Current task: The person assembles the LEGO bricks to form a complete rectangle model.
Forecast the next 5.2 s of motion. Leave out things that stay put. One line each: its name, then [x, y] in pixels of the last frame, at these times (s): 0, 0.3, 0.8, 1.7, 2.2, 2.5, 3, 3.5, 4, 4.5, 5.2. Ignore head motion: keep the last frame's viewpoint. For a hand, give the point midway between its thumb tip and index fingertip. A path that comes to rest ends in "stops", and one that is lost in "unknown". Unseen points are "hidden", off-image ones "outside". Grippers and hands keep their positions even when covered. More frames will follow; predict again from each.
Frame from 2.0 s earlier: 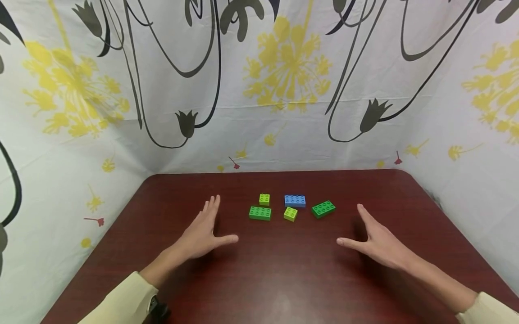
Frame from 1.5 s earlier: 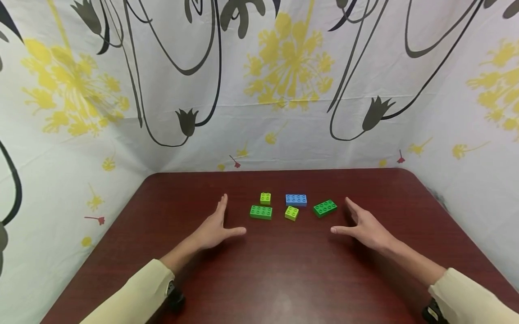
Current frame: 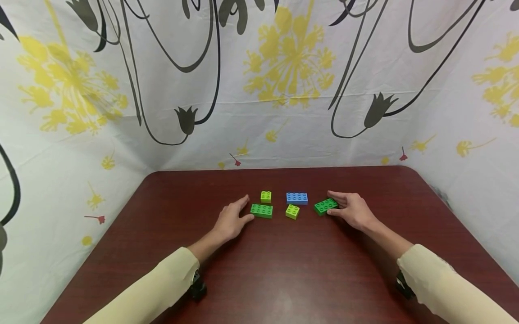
bright green 2x4 brick: [262, 211] [262, 211] [261, 211] [259, 210] [256, 212] [257, 218] [261, 228] [265, 232] [270, 236] [277, 239] [279, 240]
dark green 2x4 brick: [326, 206] [325, 206] [322, 207] [327, 208] [327, 216] [324, 224] [320, 233] [316, 236] [312, 239] [306, 240] [304, 240]
left hand: [256, 205] [258, 205] [260, 207] [257, 206] [254, 209] [254, 214] [258, 224] [262, 229] [267, 234] [273, 238] [276, 239]
right hand: [332, 201] [332, 201] [333, 202] [338, 206] [338, 215] [336, 222] [331, 231] [327, 235] [323, 237] [317, 239] [314, 239]

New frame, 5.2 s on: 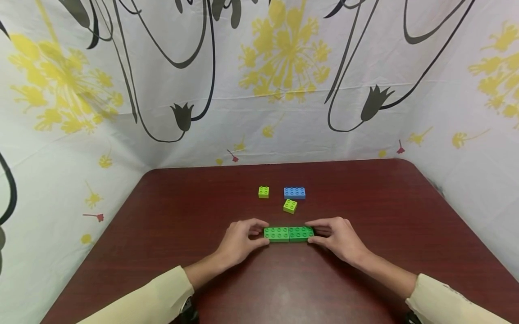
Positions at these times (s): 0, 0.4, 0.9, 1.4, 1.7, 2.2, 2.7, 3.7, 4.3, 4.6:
left hand: [274, 233] [274, 234] [274, 234] [275, 234] [275, 234] [277, 233] [277, 228] [266, 213] [265, 204] unknown
right hand: [311, 233] [310, 233] [310, 233] [310, 233] [310, 233] [310, 231] [310, 225] [309, 205] [309, 199] [309, 195]

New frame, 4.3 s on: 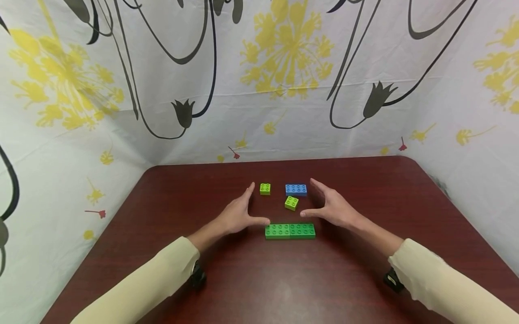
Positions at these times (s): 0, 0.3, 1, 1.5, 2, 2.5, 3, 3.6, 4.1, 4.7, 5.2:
lime green 2x2 brick: [265, 189] [265, 189] [265, 189] [265, 189] [266, 189] [267, 191] [267, 192] [270, 200] [269, 208] [268, 216] [270, 223]
blue 2x4 brick: [296, 190] [296, 190] [296, 190] [296, 190] [296, 189] [296, 189] [296, 188] [288, 201] [287, 209] [287, 217] [289, 223]
right hand: [311, 196] [310, 192] [307, 187] [306, 187] [306, 187] [306, 188] [307, 186] [299, 200] [298, 208] [298, 217] [300, 223]

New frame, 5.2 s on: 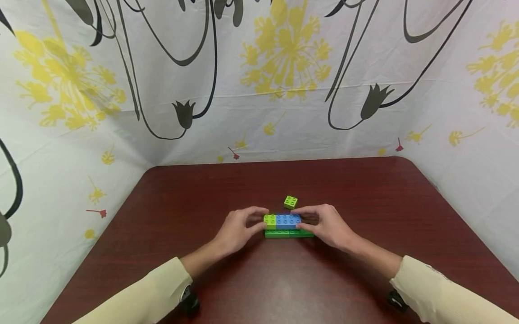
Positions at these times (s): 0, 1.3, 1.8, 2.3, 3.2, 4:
left hand: [272, 219] [274, 225] [274, 225] [274, 225] [286, 225] [286, 226]

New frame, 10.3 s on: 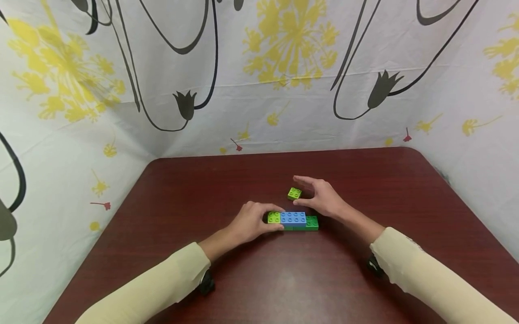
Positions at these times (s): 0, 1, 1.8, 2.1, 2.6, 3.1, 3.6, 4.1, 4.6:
lime green 2x2 brick: [294, 193] [295, 194] [295, 199] [299, 203] [304, 205] [313, 207] [312, 214] stops
right hand: [299, 191] [298, 193] [298, 199] [302, 202] [306, 203] [313, 206] [314, 214] stops

